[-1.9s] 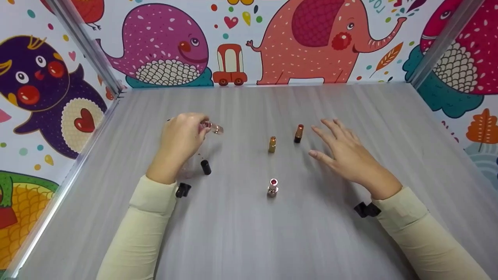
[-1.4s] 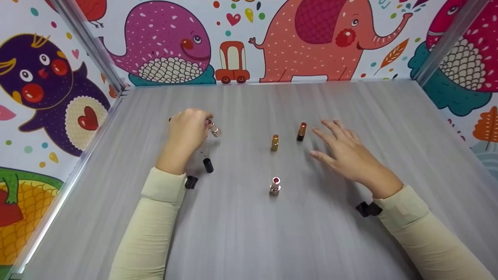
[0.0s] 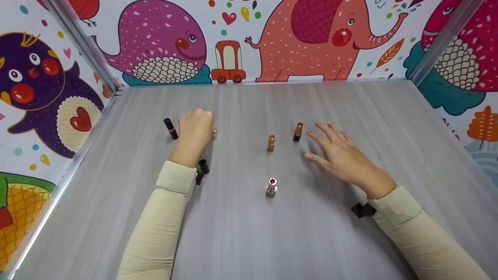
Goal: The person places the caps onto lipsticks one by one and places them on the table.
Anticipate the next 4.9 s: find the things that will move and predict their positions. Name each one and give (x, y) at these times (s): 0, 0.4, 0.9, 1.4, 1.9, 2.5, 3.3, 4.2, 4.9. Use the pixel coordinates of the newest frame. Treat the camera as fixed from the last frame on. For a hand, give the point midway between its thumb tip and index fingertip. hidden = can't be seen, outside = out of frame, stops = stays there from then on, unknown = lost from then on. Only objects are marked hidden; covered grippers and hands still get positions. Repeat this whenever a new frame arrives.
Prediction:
black lipstick cap: (204, 166) (204, 166) (204, 166) (204, 166) (204, 166) (207, 166) (216, 162) stops
left hand: (213, 133) (210, 130) (204, 119) (213, 145) (206, 165) (208, 166) (215, 162) stops

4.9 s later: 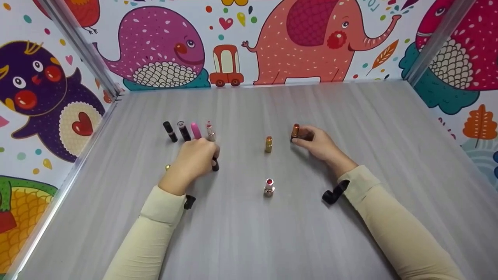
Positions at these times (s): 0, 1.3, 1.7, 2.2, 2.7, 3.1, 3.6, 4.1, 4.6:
black lipstick cap: (215, 164) (215, 164) (216, 164) (216, 165) (215, 165) (216, 165) (218, 163) (227, 133) (230, 124)
copper lipstick with black base: (295, 133) (297, 141) (300, 139) (299, 130) (268, 139) (265, 140) (268, 140) (272, 138) (273, 137)
left hand: (213, 163) (213, 164) (214, 165) (213, 164) (214, 164) (213, 165) (216, 161) (227, 136) (226, 129)
right hand: (295, 140) (297, 148) (300, 148) (298, 141) (268, 149) (267, 149) (270, 148) (274, 145) (275, 144)

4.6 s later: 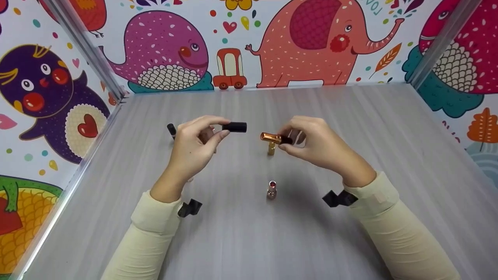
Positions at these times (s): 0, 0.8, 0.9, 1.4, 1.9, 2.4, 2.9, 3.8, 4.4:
black lipstick cap: (234, 127) (246, 135) (246, 136) (252, 141) (255, 144) stops
left hand: (230, 132) (242, 139) (242, 140) (248, 145) (251, 147) (250, 148) stops
right hand: (279, 147) (275, 149) (275, 149) (272, 152) (269, 153) (267, 152) stops

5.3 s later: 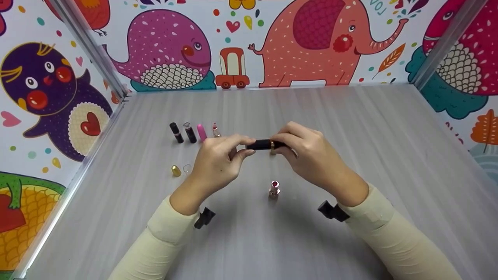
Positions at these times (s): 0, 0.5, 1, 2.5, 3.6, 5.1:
black lipstick cap: (259, 145) (259, 145) (261, 146) (248, 133) (242, 133) (234, 131)
copper lipstick with black base: (275, 144) (275, 144) (277, 144) (264, 133) (245, 142) (233, 138)
left hand: (255, 151) (255, 152) (258, 152) (245, 138) (245, 131) (236, 129)
right hand: (269, 149) (269, 149) (271, 149) (284, 129) (287, 128) (290, 129)

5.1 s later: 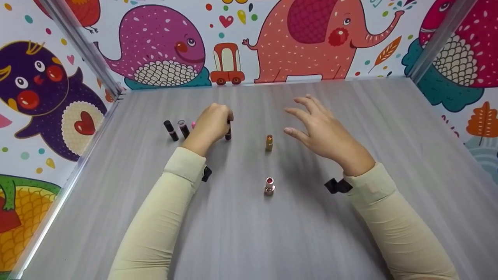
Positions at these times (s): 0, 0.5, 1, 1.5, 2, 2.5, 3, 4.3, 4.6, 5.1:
left hand: (231, 126) (229, 125) (228, 125) (227, 122) (221, 123) (206, 136) (193, 164) (186, 174) stops

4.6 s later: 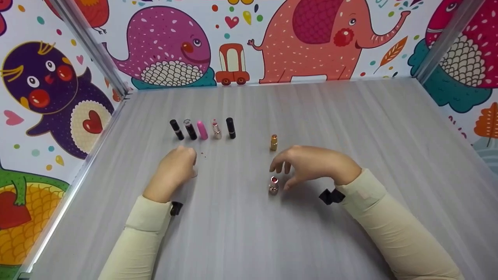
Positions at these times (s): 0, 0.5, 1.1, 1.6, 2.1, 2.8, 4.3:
red lipstick in shiny rose-gold tube: (274, 185) (274, 185) (273, 184) (273, 184) (274, 178) (273, 163) (273, 163)
clear lipstick cap: hidden hidden hidden hidden hidden (198, 169) (215, 161)
left hand: (191, 172) (190, 172) (190, 172) (189, 172) (188, 171) (198, 169) (221, 169)
right hand: (279, 185) (274, 197) (273, 195) (274, 196) (277, 191) (275, 176) (275, 176)

